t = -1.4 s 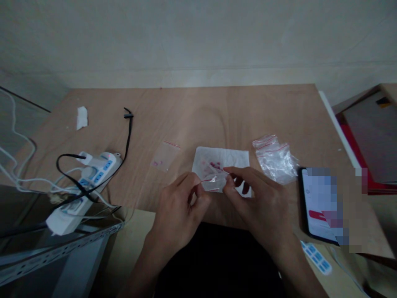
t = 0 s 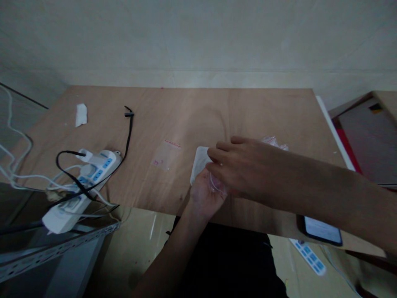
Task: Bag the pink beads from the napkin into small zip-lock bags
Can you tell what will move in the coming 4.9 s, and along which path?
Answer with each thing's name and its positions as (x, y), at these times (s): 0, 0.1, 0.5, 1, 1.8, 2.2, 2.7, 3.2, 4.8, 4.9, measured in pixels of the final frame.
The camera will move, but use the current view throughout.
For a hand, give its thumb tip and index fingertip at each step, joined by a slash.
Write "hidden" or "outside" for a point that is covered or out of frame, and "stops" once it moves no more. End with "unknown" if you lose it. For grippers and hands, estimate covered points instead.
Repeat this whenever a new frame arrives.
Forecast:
small clear zip-lock bag: (217, 180) (231, 170) (276, 158) (273, 155) (278, 165) (278, 165) (278, 165) (278, 165) hidden hidden
small clear zip-lock bag: (166, 155) (166, 155) (166, 155) (166, 155) (172, 151) (220, 165) (217, 187) (217, 203) hidden (214, 179)
right hand: (215, 177)/(216, 180) (229, 181)/(220, 163) (268, 159)/(286, 146) (263, 161)/(280, 150) (270, 164)/(283, 148) (213, 185)/(205, 175) (228, 190)/(219, 180) (203, 230)/(207, 181) unknown

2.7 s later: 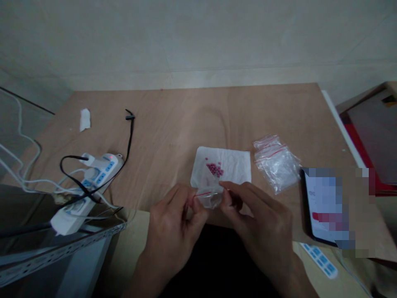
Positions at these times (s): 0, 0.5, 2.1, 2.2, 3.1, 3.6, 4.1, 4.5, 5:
small clear zip-lock bag: (209, 194) (211, 210) hidden (215, 181) (275, 157) hidden hidden hidden hidden
stack of clear zip-lock bags: (275, 163) (275, 163) (275, 163) (275, 163) (275, 163) (269, 147) (274, 143) (285, 146) (155, 167)
right hand: (226, 194)/(216, 183) (201, 235)/(203, 185) unknown

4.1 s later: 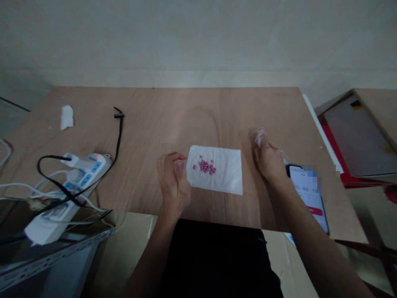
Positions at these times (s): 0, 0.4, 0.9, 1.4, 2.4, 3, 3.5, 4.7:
small clear zip-lock bag: hidden hidden hidden (143, 160) (139, 160) (174, 183) (184, 196) (183, 187)
stack of clear zip-lock bags: (262, 141) (271, 142) (149, 163) (143, 169) (140, 169) stops
left hand: (179, 162)/(186, 161) (189, 146)/(189, 143) (160, 154)/(161, 159) (150, 156)/(126, 150) (155, 161)/(133, 146) (188, 191)/(181, 166) (194, 198)/(189, 191) (196, 187)/(189, 178)
right hand: (258, 147)/(259, 136) (283, 133)/(272, 132) (169, 141)/(166, 137) (201, 161)/(199, 153) (192, 168)/(187, 160) (180, 180)/(174, 188) (204, 182)/(199, 181) (216, 166)/(214, 171)

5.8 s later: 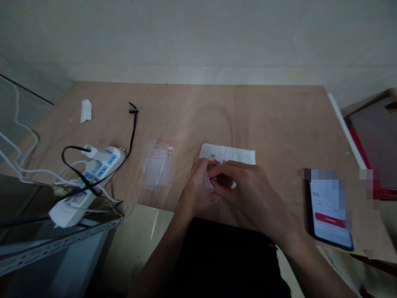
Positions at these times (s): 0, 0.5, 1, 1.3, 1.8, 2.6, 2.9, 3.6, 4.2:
small clear zip-lock bag: hidden hidden hidden hidden hidden hidden hidden (148, 158) (133, 144)
small clear zip-lock bag: (210, 179) (209, 179) (215, 178) (217, 177) (219, 182) (222, 184) (225, 190) (273, 172) (267, 162)
left hand: (224, 184)/(217, 172) (211, 181)/(208, 170) (205, 167)/(204, 174) (210, 169)/(210, 173) (215, 174)/(213, 174) (222, 182)/(221, 185) (228, 186)/(227, 184) (155, 146)/(137, 142) (141, 139)/(144, 136)
right hand: (214, 182)/(206, 183) (225, 179)/(221, 181) (229, 170)/(235, 155) (222, 171)/(222, 173) (227, 175)/(227, 180) (228, 183)/(223, 185) (236, 184)/(231, 182) (276, 154)/(274, 155) (288, 157)/(287, 148)

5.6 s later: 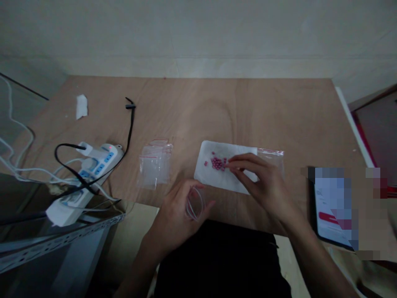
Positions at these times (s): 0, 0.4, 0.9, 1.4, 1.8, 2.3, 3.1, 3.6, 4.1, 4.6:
small clear zip-lock bag: (195, 204) (191, 204) (190, 199) (199, 192) (201, 194) (199, 192) (223, 201) (230, 210) (225, 210) (223, 213)
left hand: (209, 202)/(204, 191) (205, 202)/(199, 190) (204, 198)/(198, 187) (214, 192)/(204, 180) (216, 196)/(209, 183) (213, 188)/(204, 180) (211, 202)/(212, 199) (217, 204)/(216, 209) (223, 206)/(223, 211) (226, 209)/(224, 212)
right hand: (229, 172)/(220, 172) (225, 163)/(218, 167) (229, 161)/(219, 165) (224, 166)/(219, 167) (211, 196)/(202, 197) (224, 170)/(223, 171) (236, 204)/(232, 189) (232, 208)/(232, 191) (227, 208)/(226, 212) (228, 211)/(222, 212)

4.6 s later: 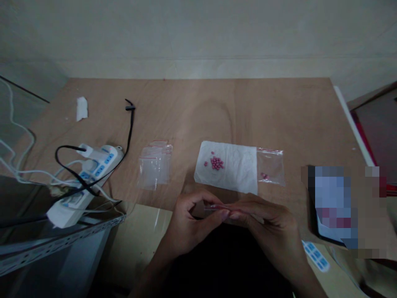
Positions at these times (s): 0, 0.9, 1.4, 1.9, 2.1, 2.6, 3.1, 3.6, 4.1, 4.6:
small clear zip-lock bag: hidden (151, 162) (148, 164) (148, 173) (156, 177) (175, 178) (198, 187) (198, 183) (201, 182) (205, 182)
small clear zip-lock bag: (223, 212) (291, 173) (270, 169) stops
left hand: (226, 209)/(223, 211) (162, 165)/(138, 153) (158, 162)/(134, 149) (166, 175)/(140, 153) (173, 178)/(153, 155) (189, 181)/(175, 158) (214, 192)/(204, 167) (210, 184)/(199, 163) (214, 187)/(205, 164) (211, 187)/(202, 166)
right hand: (227, 210)/(222, 211) (302, 161)/(307, 157) (296, 149)/(301, 139) (222, 166)/(217, 163) (222, 163)/(217, 163) (224, 160)/(221, 163) (206, 182)/(197, 181) (223, 160)/(218, 158) (217, 171)/(212, 170) (220, 183)/(216, 186)

